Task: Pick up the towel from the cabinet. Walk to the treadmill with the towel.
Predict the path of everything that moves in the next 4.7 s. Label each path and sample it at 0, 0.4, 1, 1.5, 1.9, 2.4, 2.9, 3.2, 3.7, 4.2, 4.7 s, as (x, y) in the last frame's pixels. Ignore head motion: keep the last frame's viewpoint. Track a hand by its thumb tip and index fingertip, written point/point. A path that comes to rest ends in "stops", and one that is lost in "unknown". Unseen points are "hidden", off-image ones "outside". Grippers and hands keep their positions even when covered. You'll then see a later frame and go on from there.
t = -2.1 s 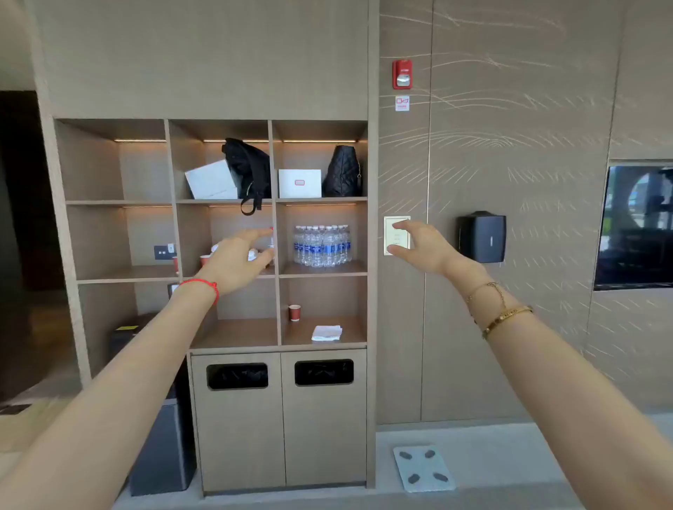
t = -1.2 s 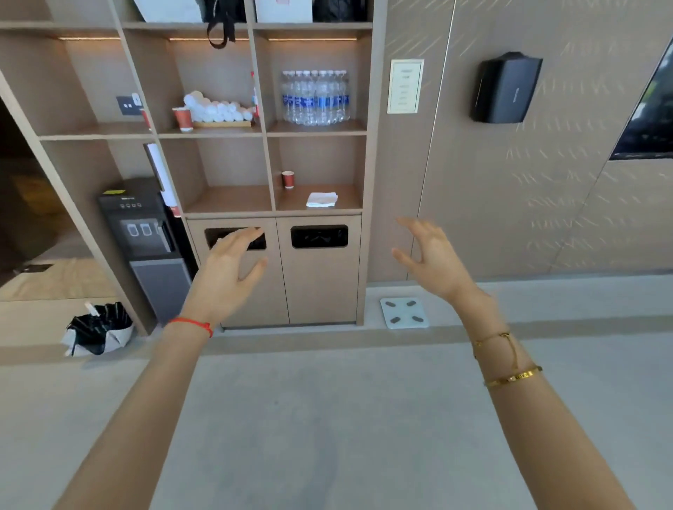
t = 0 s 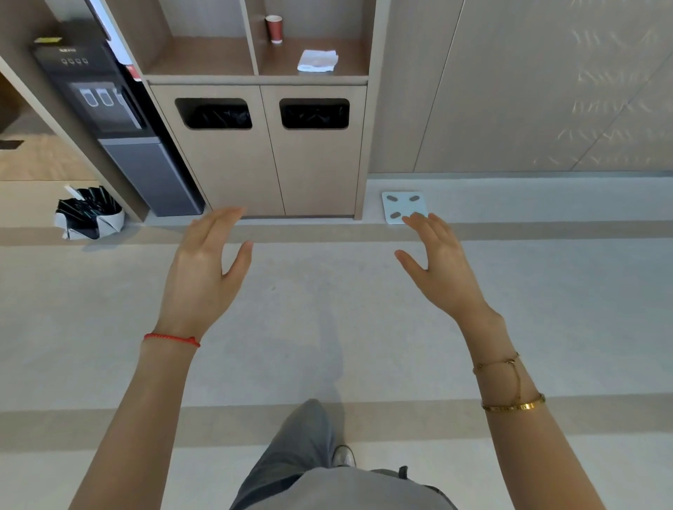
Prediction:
white towel: (318, 61) (318, 61) (318, 61) (318, 61) (318, 61) (318, 61) (316, 59) (319, 48) (342, 46) (357, 77) (411, 141)
left hand: (245, 243)/(241, 211) (253, 198)/(249, 175) (250, 87)/(250, 73) (269, 35)/(267, 24) (281, 40)/(281, 32) (288, 65)/(287, 62) (289, 68)/(287, 65) (290, 65)/(289, 63) (305, 47)/(309, 45) (326, 64)/(332, 65) (395, 111)/(402, 113)
right hand: (400, 250)/(409, 218) (370, 199)/(376, 178) (334, 103)/(339, 91) (334, 45)/(337, 36) (328, 43)/(331, 38) (322, 55)/(338, 52) (323, 61)/(331, 62) (324, 50)/(331, 49) (346, 46)/(354, 55) (357, 78)/(364, 92) (406, 143)/(412, 156)

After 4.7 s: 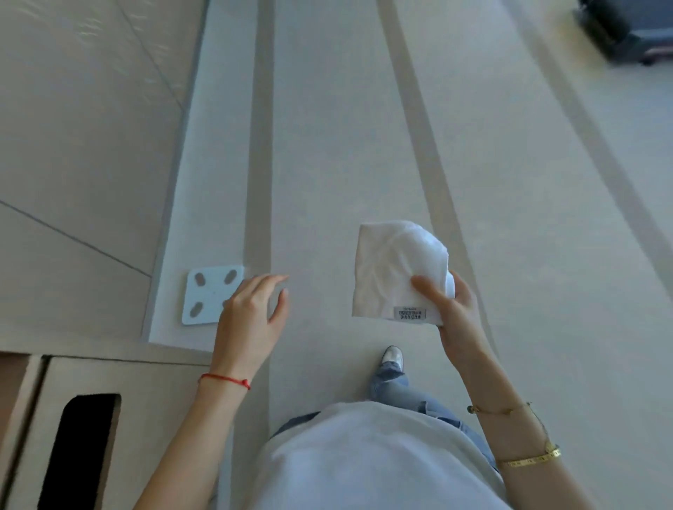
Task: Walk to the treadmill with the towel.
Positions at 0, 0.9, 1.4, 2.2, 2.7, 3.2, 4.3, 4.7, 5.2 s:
white towel: (401, 272) (625, 79) outside outside outside outside outside outside outside
left hand: (281, 294)/(283, 281) (544, 44)/(547, 42) outside outside outside outside outside outside outside
right hand: (414, 281)/(417, 275) (632, 85)/(637, 85) outside outside outside outside outside outside outside

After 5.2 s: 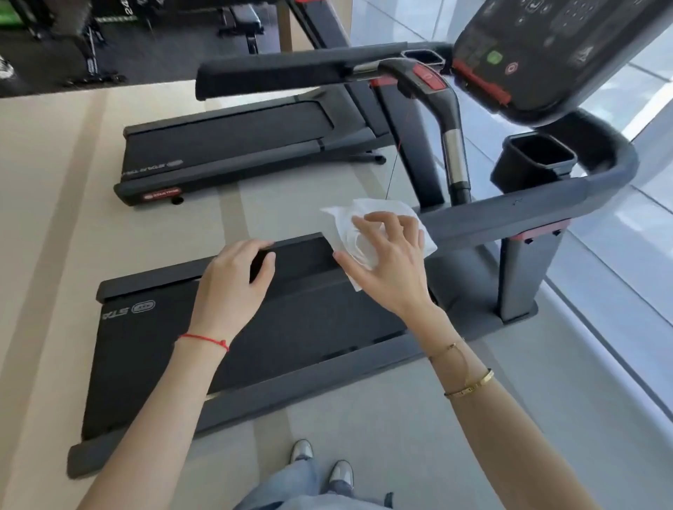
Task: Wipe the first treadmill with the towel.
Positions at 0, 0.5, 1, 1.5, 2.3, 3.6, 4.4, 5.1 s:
white towel: (379, 238) (339, 240) (346, 245) (432, 226) (384, 237) (381, 236) (393, 222) (365, 239)
left hand: (268, 256)/(270, 245) (270, 249)/(274, 245) (268, 248)/(274, 249) (316, 229)/(318, 241) (262, 244)/(268, 250) (239, 255)/(256, 254) stops
right hand: (343, 247)/(355, 224) (329, 246)/(328, 223) (325, 255)/(338, 234) (418, 222)/(415, 202) (363, 228)/(367, 224) (367, 244)/(378, 221) (371, 203)/(387, 222) (351, 228)/(354, 228)

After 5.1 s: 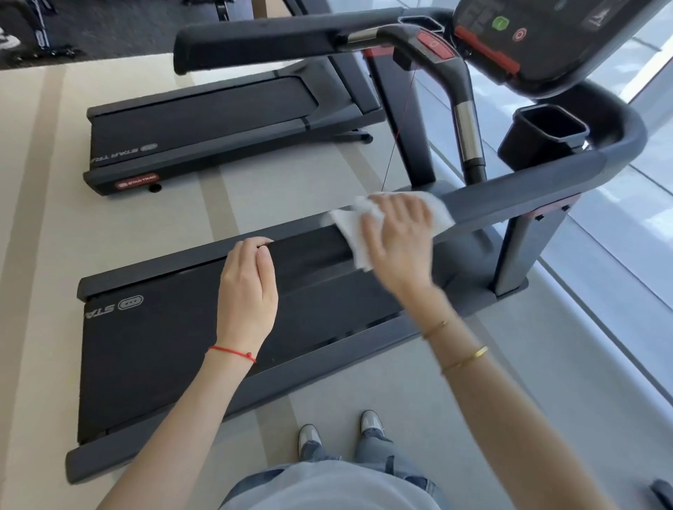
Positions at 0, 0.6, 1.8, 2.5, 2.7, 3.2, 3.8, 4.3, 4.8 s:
white towel: (389, 224) (413, 220) (588, 166) (582, 166) (548, 178) (502, 181) (442, 206) (432, 215) (432, 217)
left hand: (257, 248)/(270, 247) (302, 241)/(295, 241) (460, 181)/(459, 201) (459, 181)/(454, 203) (463, 182)/(453, 200) (371, 216)/(363, 222) (296, 230)/(294, 245) (297, 231)/(294, 246) (273, 237)/(282, 244)
right hand: (374, 213)/(375, 213) (397, 221)/(398, 200) (588, 166)/(576, 152) (587, 157)/(576, 149) (541, 172)/(530, 167) (484, 171)/(480, 183) (431, 237)/(420, 197) (414, 214)/(409, 197) (408, 195)/(419, 209)

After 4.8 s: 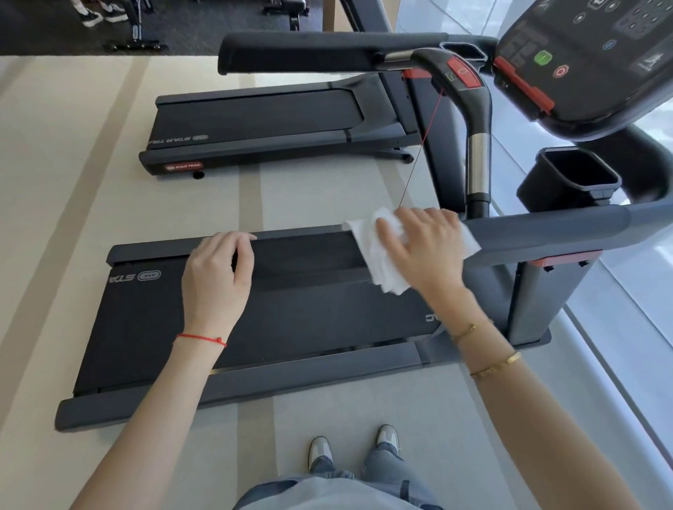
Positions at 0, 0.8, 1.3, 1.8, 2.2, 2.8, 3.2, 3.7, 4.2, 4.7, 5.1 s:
white towel: (408, 246) (391, 237) (329, 250) (324, 253) (357, 251) (396, 245) (400, 240) (453, 230) (496, 234) (620, 221) (660, 213)
left hand: (236, 238)/(248, 246) (227, 238)/(242, 238) (227, 240)/(243, 244) (229, 242)/(243, 246) (229, 242)/(244, 246) (306, 236)/(295, 244) (305, 234)/(293, 243) (303, 233)/(294, 245) (426, 223)/(423, 228) (530, 214)/(523, 221) (530, 209)/(518, 220)
right hand: (384, 219)/(399, 235) (348, 218)/(376, 232) (290, 253)/(315, 237) (289, 289)/(300, 227) (305, 266)/(342, 221) (372, 236)/(381, 231) (374, 220)/(398, 245) (422, 208)/(442, 231) (482, 238)/(488, 219) (626, 218)/(620, 201) (666, 212)/(651, 199)

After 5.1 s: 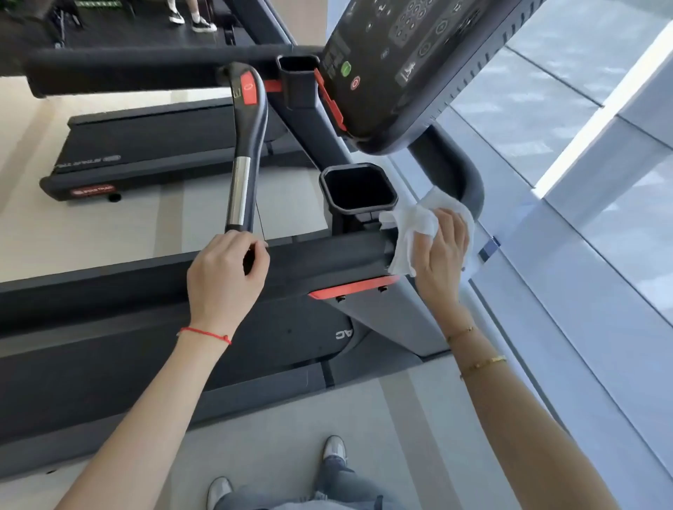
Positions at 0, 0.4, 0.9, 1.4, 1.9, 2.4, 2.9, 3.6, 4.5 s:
white towel: (428, 231) (419, 236) (286, 260) (254, 266) (291, 258) (255, 268) (392, 212) (384, 210) (390, 196)
left hand: (255, 242)/(257, 253) (253, 239)/(257, 250) (170, 258)/(177, 261) (91, 267)/(99, 278) (72, 274)/(86, 285) (117, 262)/(131, 268) (278, 200)/(283, 196) (318, 182)/(316, 171) (333, 185)/(320, 162)
right hand: (427, 230)/(424, 216) (420, 228)/(413, 214) (255, 275)/(257, 240) (225, 277)/(231, 247) (274, 248)/(280, 245) (238, 274)/(245, 247) (408, 208)/(391, 205) (371, 193)/(361, 193) (379, 190)/(386, 191)

